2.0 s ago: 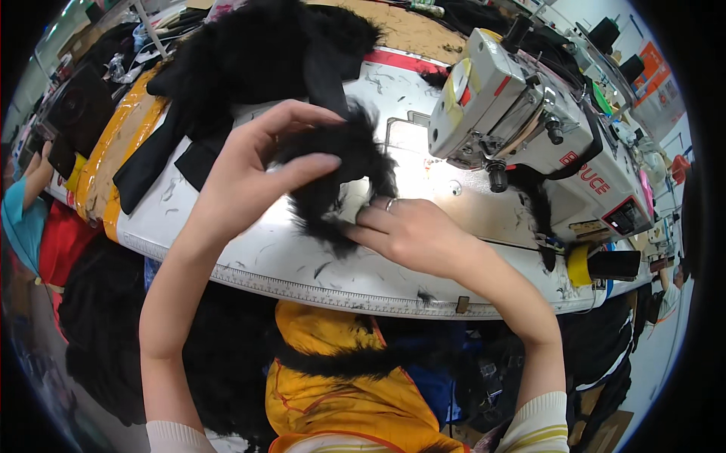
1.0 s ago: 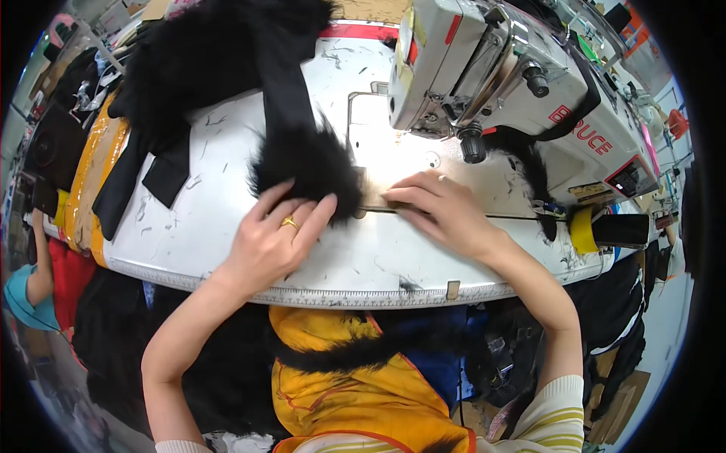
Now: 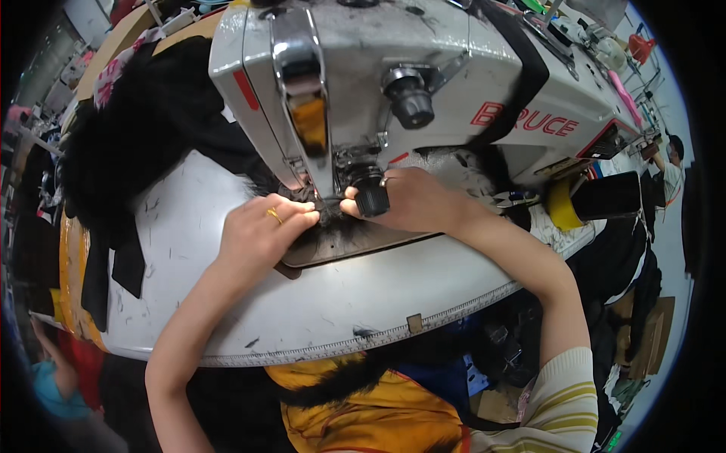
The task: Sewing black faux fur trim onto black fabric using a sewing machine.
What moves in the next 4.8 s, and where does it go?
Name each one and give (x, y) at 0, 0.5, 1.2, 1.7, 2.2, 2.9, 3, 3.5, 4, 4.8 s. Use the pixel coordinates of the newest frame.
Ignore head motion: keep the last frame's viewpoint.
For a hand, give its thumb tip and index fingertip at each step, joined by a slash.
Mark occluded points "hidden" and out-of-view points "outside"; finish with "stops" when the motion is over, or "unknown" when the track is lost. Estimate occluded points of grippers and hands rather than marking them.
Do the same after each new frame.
black sleeve with faux fur cuff: (329, 217) (324, 216) (329, 212) (315, 209) (333, 222) (321, 215) (328, 219) (324, 201) (334, 216) (339, 234)
left hand: (300, 226)/(311, 216) (293, 227)/(307, 209) (290, 219)/(309, 202) (294, 217)/(293, 192) (298, 220)/(309, 210) (292, 212)/(299, 208) (286, 225)/(304, 211) (272, 202)/(285, 194) (288, 223)/(307, 212) (311, 260)/(321, 233)
right hand: (365, 213)/(360, 209) (373, 212)/(348, 208) (378, 210)/(386, 212) (364, 201)/(370, 199) (353, 217)/(360, 196) (362, 216)/(355, 200) (367, 211)/(352, 189) (367, 189)/(359, 181) (379, 206)/(384, 203) (375, 235)/(348, 220)

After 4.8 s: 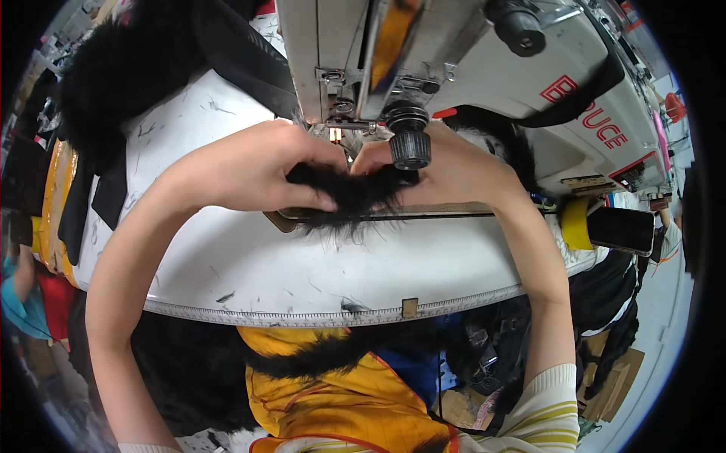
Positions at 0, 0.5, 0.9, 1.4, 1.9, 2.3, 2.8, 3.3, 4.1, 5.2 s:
black sleeve with faux fur cuff: (349, 193) (334, 164) (344, 169) (339, 168) (342, 175) (341, 168) (343, 167) (322, 150) (337, 164) (337, 166)
left hand: (312, 215)/(329, 188) (309, 166)/(321, 158) (296, 165)/(319, 155) (303, 208)/(322, 172) (321, 220)/(329, 164) (322, 204)/(322, 156) (316, 202)/(319, 158) (302, 142)/(315, 134) (287, 191)/(301, 169) (310, 181)/(319, 152)
right hand: (388, 203)/(362, 180) (370, 173)/(370, 168) (374, 166)/(389, 161) (370, 178)/(376, 165) (382, 184)/(389, 188) (383, 172)/(388, 180) (388, 172)/(395, 176) (368, 152)/(367, 146) (392, 171)/(379, 164) (388, 177)/(393, 180)

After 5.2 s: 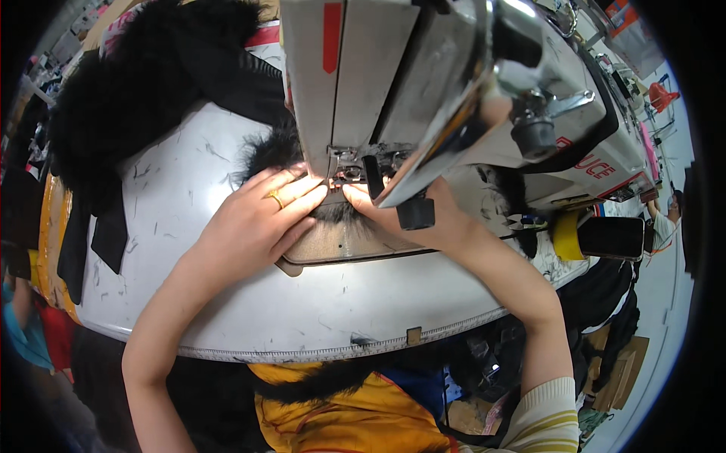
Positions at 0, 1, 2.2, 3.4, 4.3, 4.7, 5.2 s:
black sleeve with faux fur cuff: (334, 204) (343, 231) (333, 192) (335, 204) (335, 206) (328, 214) (332, 214)
left hand: (309, 222)/(316, 192) (306, 251)/(318, 244) (284, 193)/(301, 180) (284, 210)/(314, 195) (305, 221)/(316, 203) (294, 230)/(303, 223) (293, 228)/(323, 204)
right hand: (383, 209)/(389, 212) (367, 255)/(354, 235) (385, 190)/(378, 183) (387, 194)/(371, 175) (365, 220)/(361, 214) (361, 228)/(369, 217) (382, 214)/(383, 215)

